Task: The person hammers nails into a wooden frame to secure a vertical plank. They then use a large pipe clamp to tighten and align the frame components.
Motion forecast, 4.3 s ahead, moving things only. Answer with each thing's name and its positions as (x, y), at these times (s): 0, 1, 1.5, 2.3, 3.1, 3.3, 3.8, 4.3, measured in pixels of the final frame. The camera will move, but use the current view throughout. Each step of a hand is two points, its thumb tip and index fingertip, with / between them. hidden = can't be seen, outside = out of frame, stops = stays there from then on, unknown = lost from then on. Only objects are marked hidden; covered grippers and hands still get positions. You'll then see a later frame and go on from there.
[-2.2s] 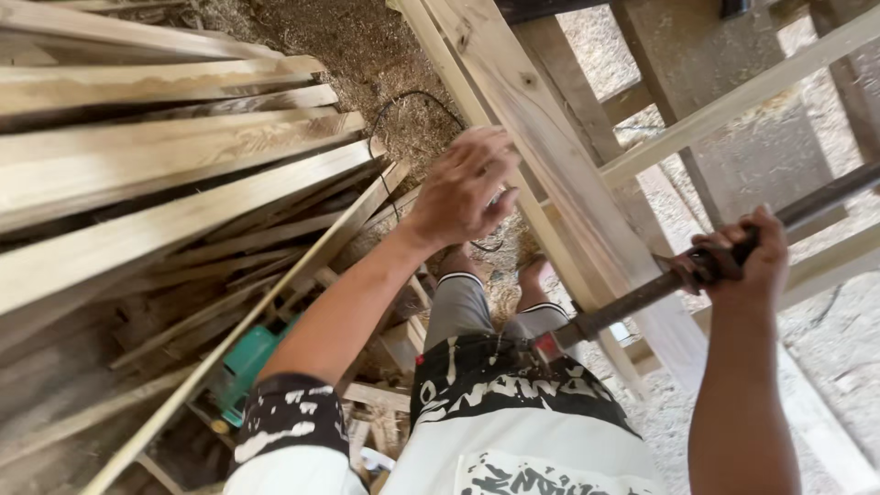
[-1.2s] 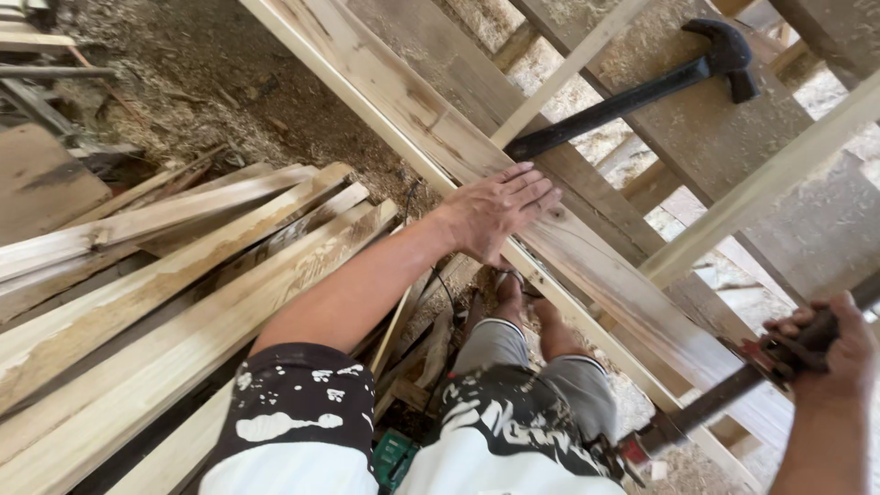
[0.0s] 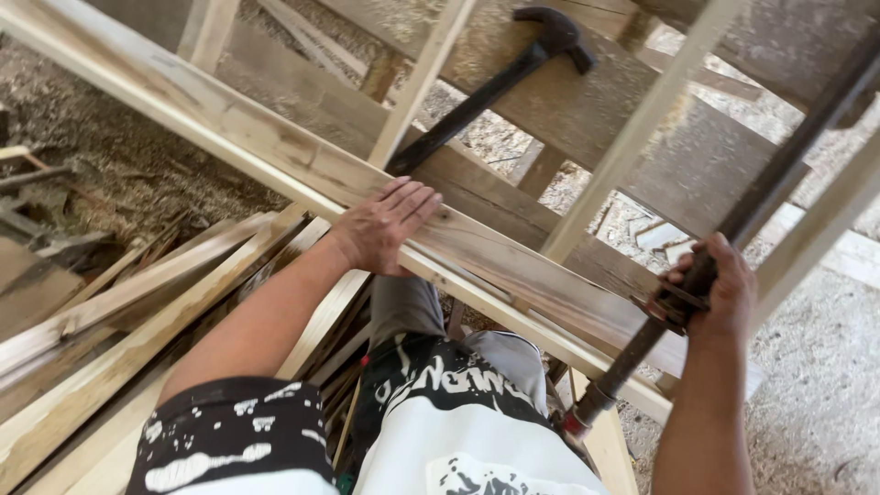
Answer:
long metal pipe clamp: (694, 282) (709, 166) (721, 68) stops
black claw hammer: (495, 89) (481, 82) outside (164, 7) (205, 31) (161, 1) outside outside
left hand: (422, 272)/(433, 195) (311, 117)/(311, 124) (315, 131)/(313, 137) (334, 128)/(330, 141) (336, 132)/(330, 139) (347, 137)/(342, 148) (339, 134)/(337, 142) (344, 140)/(340, 150)
right hand: (716, 241)/(705, 250) (515, 57)/(538, 71) (485, 11)/(493, 22) (263, 67)/(279, 55) (288, 80)/(303, 65) (260, 59)/(278, 57) (242, 52)/(259, 59) (230, 32)/(239, 13)

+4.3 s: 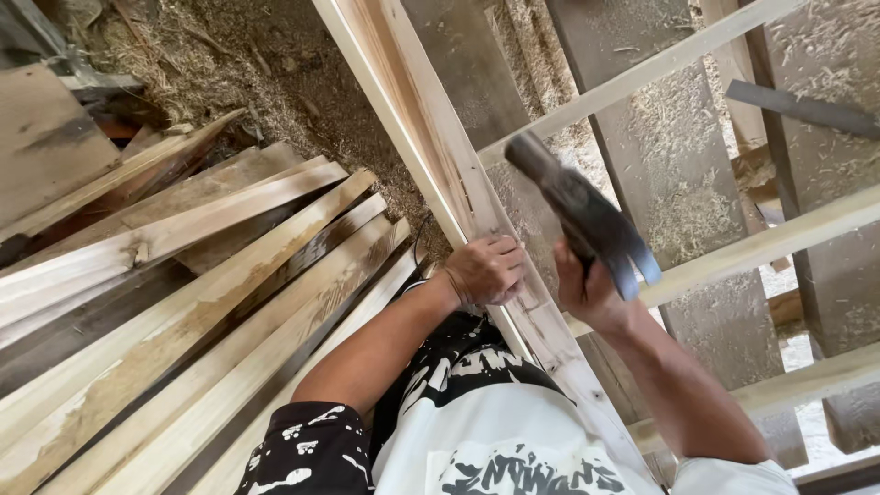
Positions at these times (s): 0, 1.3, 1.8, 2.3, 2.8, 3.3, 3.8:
black claw hammer: (580, 227) (540, 193) (550, 222) (522, 230) (540, 251) (536, 246) (539, 263)
right hand: (564, 244)/(569, 215) (537, 215)/(549, 211) (556, 238)/(553, 236) (534, 237)/(535, 224) (542, 242)/(551, 236) (539, 246)/(548, 233) (544, 254)/(556, 249)

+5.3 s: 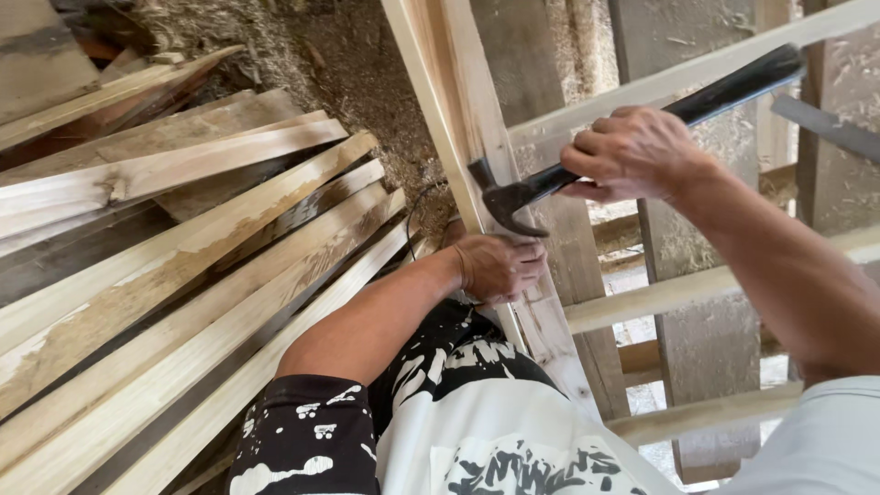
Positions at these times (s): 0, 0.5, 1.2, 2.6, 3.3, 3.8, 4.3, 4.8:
black claw hammer: (619, 142) (552, 187) (524, 199) (626, 272) (695, 250) stops
left hand: (517, 293)/(510, 270) (525, 292)/(517, 264) (528, 285)/(516, 270) (527, 266)/(533, 251) (517, 258)/(537, 232) (512, 254)/(527, 233) (489, 247)/(510, 222) (489, 230)/(510, 213)
right hand: (571, 191)/(593, 161) (559, 214)/(569, 212) (539, 223)/(558, 228) (616, 291)/(634, 291) (616, 331)/(627, 321) (541, 384)/(569, 383) (532, 404)/(560, 402) (558, 432)/(569, 434)

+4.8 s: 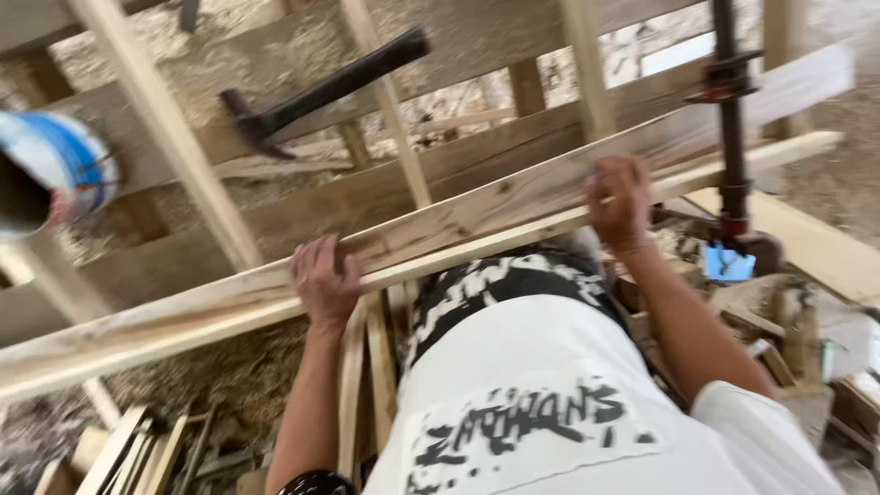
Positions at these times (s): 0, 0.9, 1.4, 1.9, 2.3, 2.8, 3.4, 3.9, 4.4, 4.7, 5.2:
long metal pipe clamp: (727, 85) (727, 85) (727, 85) (727, 85) (727, 85) (727, 85) (727, 85) (727, 85) (727, 85) (751, 63) (728, 63)
blue and white can: (48, 172) (25, 168) (44, 181) (28, 184) (40, 154) stops
left hand: (346, 257)/(333, 237) (19, 180)/(21, 173) (35, 119)/(69, 109) (44, 163)/(30, 153) (55, 175)/(34, 171) (497, 202)/(489, 196) (535, 281)/(538, 278) (558, 214)/(563, 205) (682, 80)/(655, 85) (741, 35)/(705, 52) (712, 44)/(687, 65)
right hand: (596, 180)/(596, 168) (607, 173)/(614, 153) (611, 184)/(615, 158) (609, 180)/(612, 151) (607, 160)/(615, 134) (584, 137)/(584, 124) (578, 173)/(572, 168) (634, 197)/(633, 185) (696, 277)/(721, 254) (692, 255)/(723, 231) (704, 256)/(675, 228)

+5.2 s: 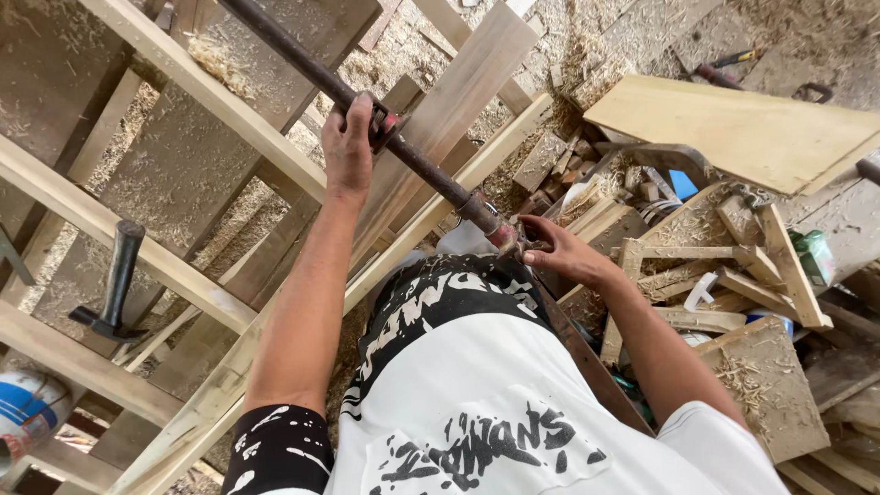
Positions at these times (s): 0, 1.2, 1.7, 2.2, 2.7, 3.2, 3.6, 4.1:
long metal pipe clamp: (369, 118) (353, 124) (364, 123) (362, 129) stops
left hand: (363, 97)/(375, 113) (362, 101)/(378, 116) (354, 109)/(368, 117) (344, 107)/(365, 122) (334, 105)/(352, 130) (338, 111)/(357, 129) (334, 118)/(355, 129) (339, 119)/(363, 134)
right hand: (524, 262)/(528, 219) (514, 245)/(535, 261) (505, 253)/(500, 245) (516, 232)/(517, 224) (537, 244)/(539, 249) (486, 276)/(483, 279) (520, 250)/(515, 241) (504, 267)/(522, 237)

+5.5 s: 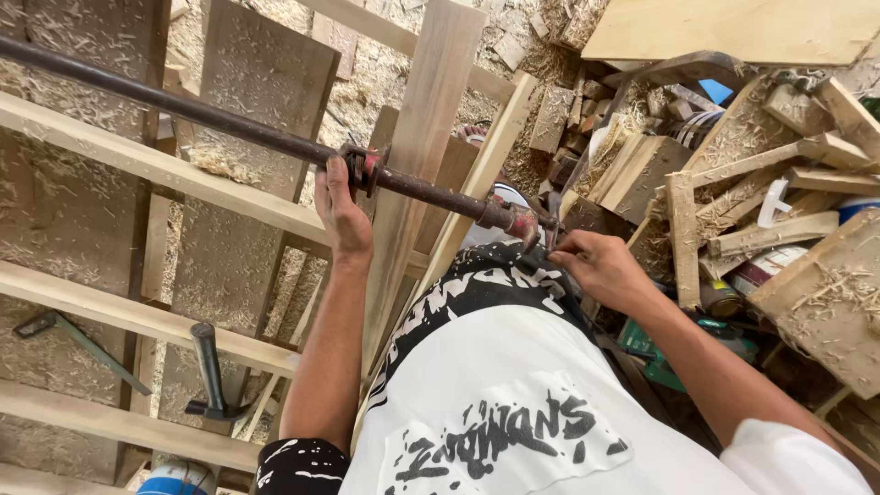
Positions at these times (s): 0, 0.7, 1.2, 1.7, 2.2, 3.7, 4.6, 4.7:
long metal pipe clamp: (355, 166) (350, 165) (347, 166) (344, 166) (348, 135) (365, 86) (383, 55) (378, 58)
left hand: (332, 165)/(348, 152) (327, 162)/(349, 158) (319, 166)/(346, 162) (312, 161)/(336, 153) (315, 132)/(320, 118) (458, 161)/(371, 134) (494, 184)/(390, 135) (499, 179)/(387, 133)
right hand: (558, 263)/(558, 263) (558, 261)/(555, 270) (583, 204)/(581, 194) (536, 251)/(533, 250) (590, 178)/(581, 172) (556, 167)/(562, 129) (550, 154)/(565, 149) (552, 153)/(563, 147)

